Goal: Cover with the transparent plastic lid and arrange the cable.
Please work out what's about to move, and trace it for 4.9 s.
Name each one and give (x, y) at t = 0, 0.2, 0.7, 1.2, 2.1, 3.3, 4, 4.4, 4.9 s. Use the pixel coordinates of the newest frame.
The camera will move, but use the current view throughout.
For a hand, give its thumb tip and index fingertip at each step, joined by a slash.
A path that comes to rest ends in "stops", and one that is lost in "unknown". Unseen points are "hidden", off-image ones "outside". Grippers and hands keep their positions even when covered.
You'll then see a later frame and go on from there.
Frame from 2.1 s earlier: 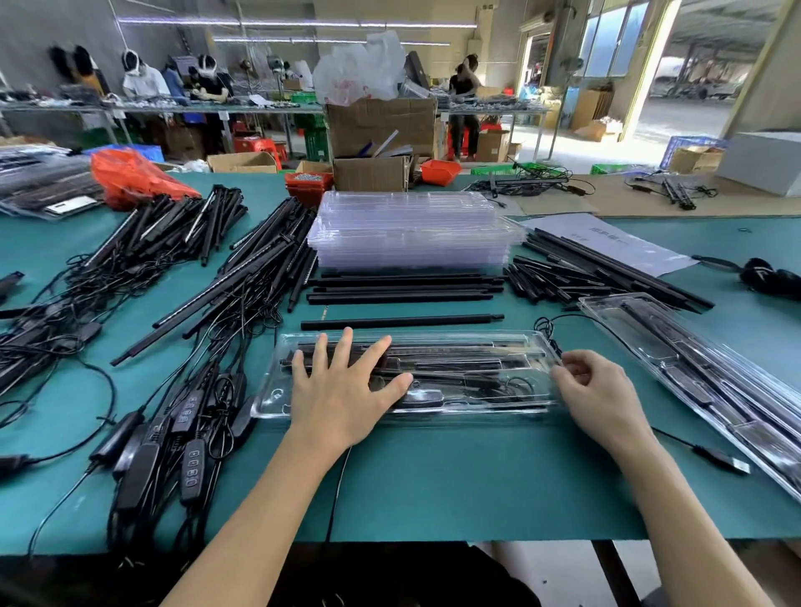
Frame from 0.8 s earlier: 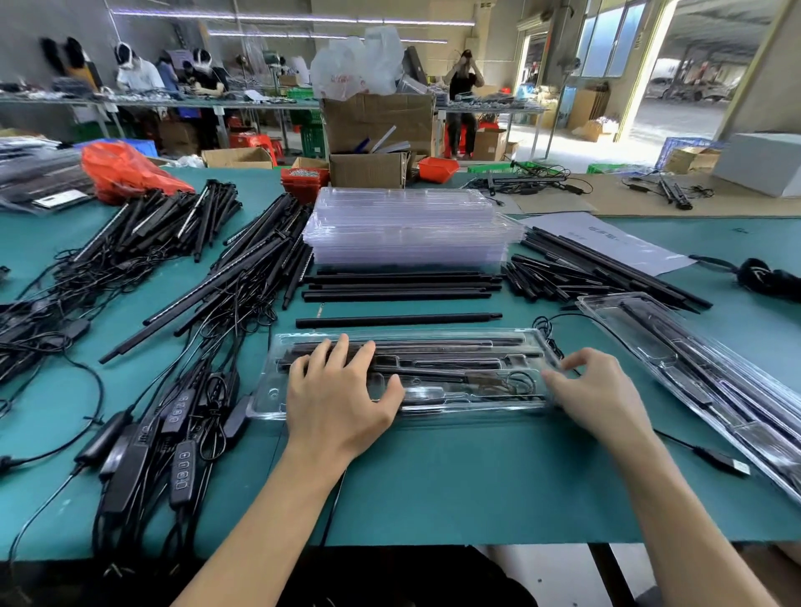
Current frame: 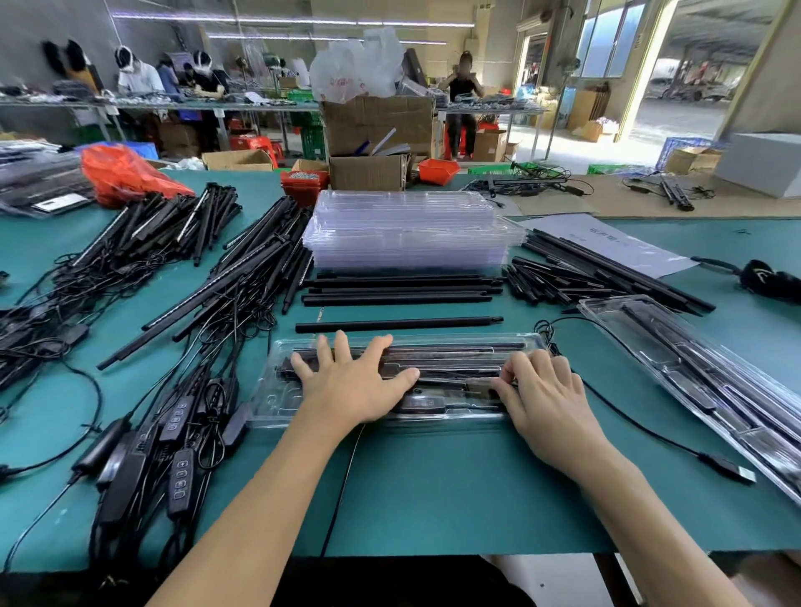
clear plastic tray packed with black lamp parts: (407, 379) (406, 379) (405, 380) (405, 379) (405, 379) (408, 377) (441, 382) stops
left hand: (414, 368)/(388, 337) (415, 367)/(386, 335) (434, 388)/(387, 331) (436, 387)/(389, 332) (433, 387)/(388, 332) (432, 385)/(392, 332) (415, 361)/(406, 332) (413, 368)/(405, 335) (413, 369)/(402, 333)
right hand: (494, 377)/(508, 381) (496, 378)/(508, 383) (502, 403)/(506, 399) (533, 409)/(536, 408) (536, 417)/(525, 391) (542, 410)/(537, 406) (439, 374)/(439, 346) (433, 390)/(436, 344) (431, 402)/(459, 330)

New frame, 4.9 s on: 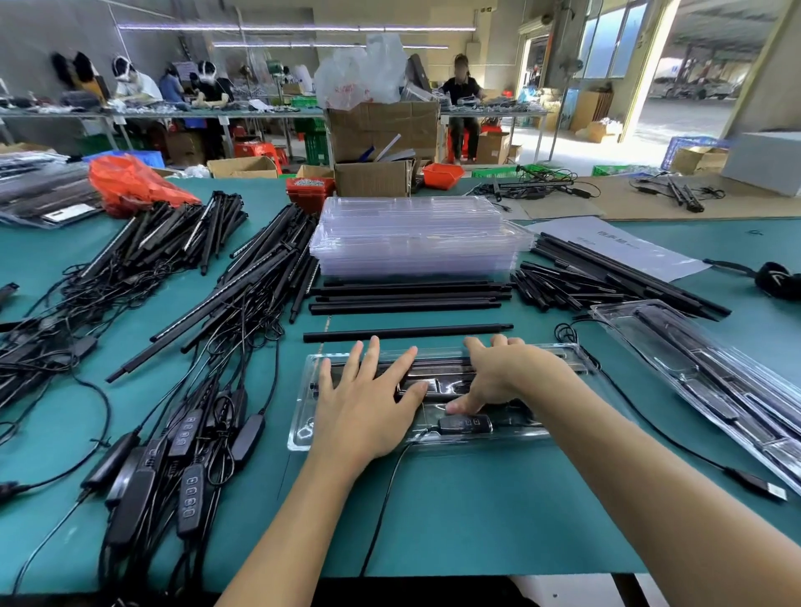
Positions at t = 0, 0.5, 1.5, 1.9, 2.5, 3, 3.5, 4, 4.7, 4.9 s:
clear plastic tray packed with black lamp parts: (453, 395) (459, 394) (465, 382) (459, 386) (463, 384) (461, 382) (453, 354) (471, 351) (651, 314) (700, 326)
black USB cable: (384, 503) (379, 520) (290, 410) (345, 324) (365, 410) (386, 434) (375, 407) (364, 384) (414, 370) (473, 347)
left hand: (425, 378)/(412, 341) (430, 417)/(376, 424) (235, 297)/(418, 365) (368, 344)/(377, 308) (357, 385)/(379, 347) (378, 445)/(337, 423) (365, 399)/(343, 393) (362, 397)/(350, 387) (406, 386)/(371, 361) (390, 396)/(367, 375)
right hand: (443, 412)/(470, 337) (444, 412)/(466, 347) (440, 390)/(458, 343) (439, 390)/(459, 338) (494, 324)/(493, 334) (450, 406)/(424, 445) (444, 376)/(437, 389) (444, 363)/(449, 366) (585, 315)/(599, 328) (644, 329)/(660, 341)

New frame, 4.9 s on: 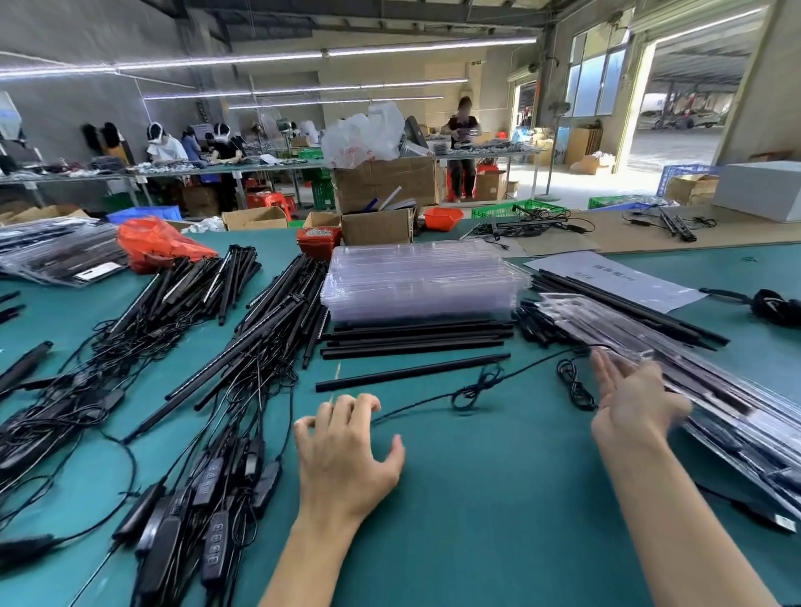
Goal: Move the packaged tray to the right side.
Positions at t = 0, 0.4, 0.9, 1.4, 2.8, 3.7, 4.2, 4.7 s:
clear plastic tray packed with black lamp parts: (682, 363) (713, 382) (666, 364) stops
black USB cable: (476, 388) (476, 388) (485, 379) (560, 368) stops
left hand: (398, 439)/(376, 419) (377, 435)/(374, 425) (374, 434)/(373, 436) (375, 434)/(372, 436) (377, 428)/(372, 428) (371, 310)/(357, 284) (366, 296)/(370, 301) (353, 287)/(361, 287)
right hand: (637, 365)/(654, 375) (685, 382)/(653, 375) (498, 366)/(496, 353) (477, 350)/(498, 384) (487, 382)/(499, 409) (492, 379)/(504, 405) (486, 380)/(497, 406) (483, 379)/(498, 406)

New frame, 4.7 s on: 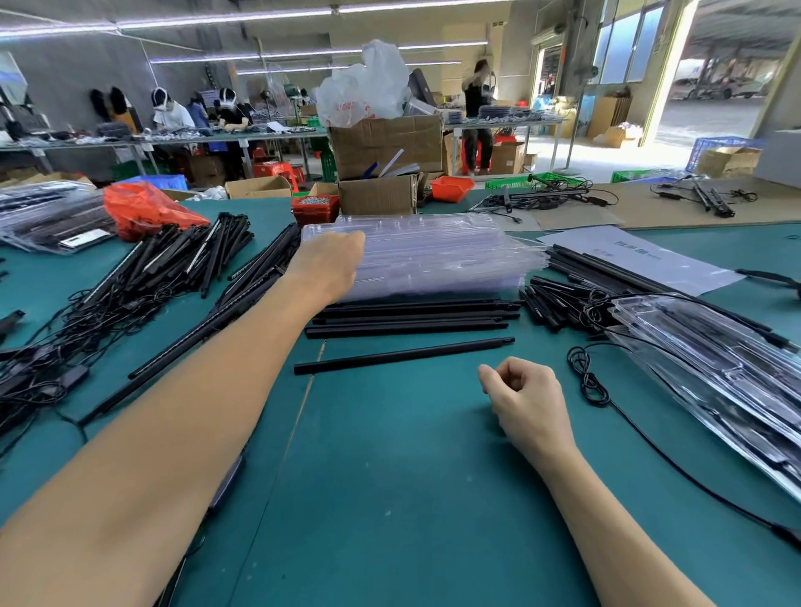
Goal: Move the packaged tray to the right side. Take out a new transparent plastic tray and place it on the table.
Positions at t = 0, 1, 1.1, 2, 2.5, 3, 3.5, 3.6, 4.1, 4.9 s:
clear plastic clamshell tray: (423, 240) (598, 327) (569, 341) (585, 346) (606, 319) (600, 333) (615, 334) (621, 329) (681, 319) (650, 336)
bunch of nested clear plastic trays: (423, 248) (407, 319) (405, 322) (411, 276) (426, 275) (425, 277) (427, 257) (422, 251) (421, 224) (416, 244)
left hand: (338, 258)/(347, 259) (386, 417)/(401, 411) (382, 414)/(387, 394) (386, 315)/(327, 288) (380, 337)/(385, 296) (374, 339)/(381, 310) (343, 295)/(363, 282) (343, 279)/(359, 273) (334, 245)/(348, 238) (359, 286)/(377, 250)
right hand: (482, 367)/(498, 398) (493, 371)/(489, 373) (483, 377)/(480, 375) (504, 364)/(498, 344) (524, 384)/(536, 315) (526, 389)/(540, 316) (541, 381)/(554, 317) (545, 379)/(561, 316) (568, 377)/(571, 321) (548, 381)/(536, 331)

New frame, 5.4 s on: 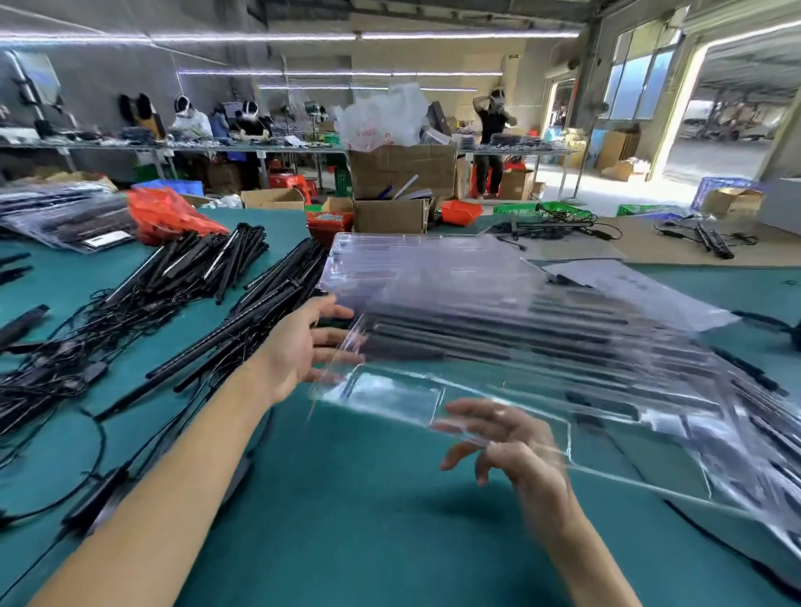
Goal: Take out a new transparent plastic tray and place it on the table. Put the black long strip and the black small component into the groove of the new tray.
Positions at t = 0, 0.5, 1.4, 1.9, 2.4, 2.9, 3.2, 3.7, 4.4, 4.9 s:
clear plastic clamshell tray: (538, 382) (436, 450) (426, 460) (447, 469) (440, 473) stops
long black rod: (415, 358) (415, 358) (415, 358) (415, 358) (415, 358) (415, 366) (417, 370) (414, 372) (452, 452) (442, 468)
small black pointed stake: hidden hidden hidden hidden hidden hidden (538, 331) (524, 427) (575, 407) (573, 403)
left hand: (333, 298)/(355, 318) (322, 382)/(316, 379) (344, 412)/(327, 377) (383, 376)/(375, 349) (376, 382)/(363, 346) (375, 379)/(361, 348) (378, 379)/(366, 364) (364, 370)/(362, 365) (368, 466)/(370, 455) (380, 472)/(359, 464)
right hand: (484, 453)/(452, 410) outside/(467, 597) (554, 385)/(570, 381) (521, 379)/(534, 361) (532, 366)/(546, 350) (538, 362)/(553, 360) (558, 318)/(567, 320) (527, 384)/(534, 391) (577, 388)/(581, 384) (572, 378)/(581, 369)

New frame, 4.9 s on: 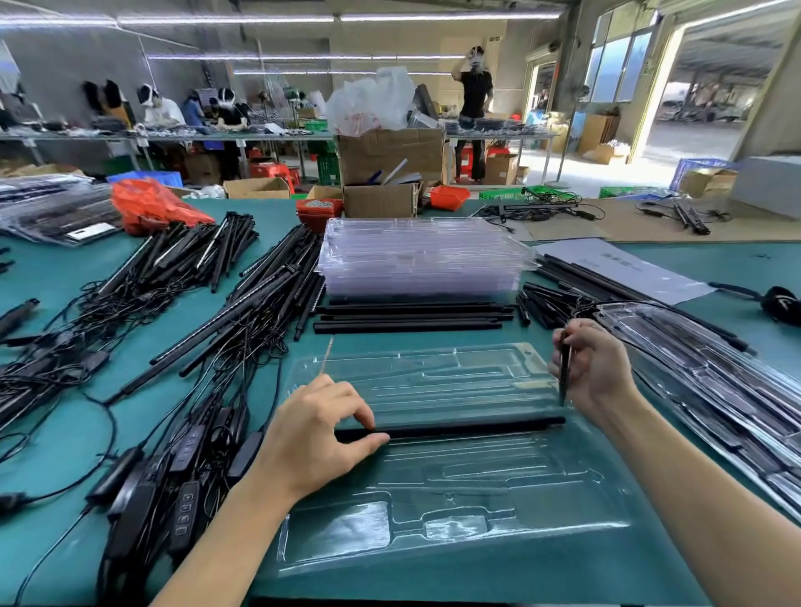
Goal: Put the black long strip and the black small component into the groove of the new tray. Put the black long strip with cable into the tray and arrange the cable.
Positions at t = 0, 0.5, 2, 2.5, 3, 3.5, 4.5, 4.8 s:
clear plastic clamshell tray: (441, 441) (441, 441) (448, 419) (441, 419) stops
small black pointed stake: (564, 370) (487, 407) (492, 451) stops
black multi-bar lamp with cable: (205, 332) (205, 332) (205, 332) (205, 332) (219, 324) (206, 272) (423, 364) (426, 362)
left hand: (388, 439)/(368, 433) (389, 419)/(393, 386) (349, 384)/(332, 354) (323, 370)/(305, 360) (211, 342)/(182, 342) (193, 307)/(180, 316) (451, 355)/(438, 359) (432, 321)/(432, 342)
right hand: (563, 346)/(572, 336) (503, 414)/(505, 395) (563, 376)/(561, 359) (568, 378)/(562, 364) (575, 375)/(568, 363) (579, 373)/(574, 361) (566, 350)/(559, 356) (460, 404)/(434, 385)

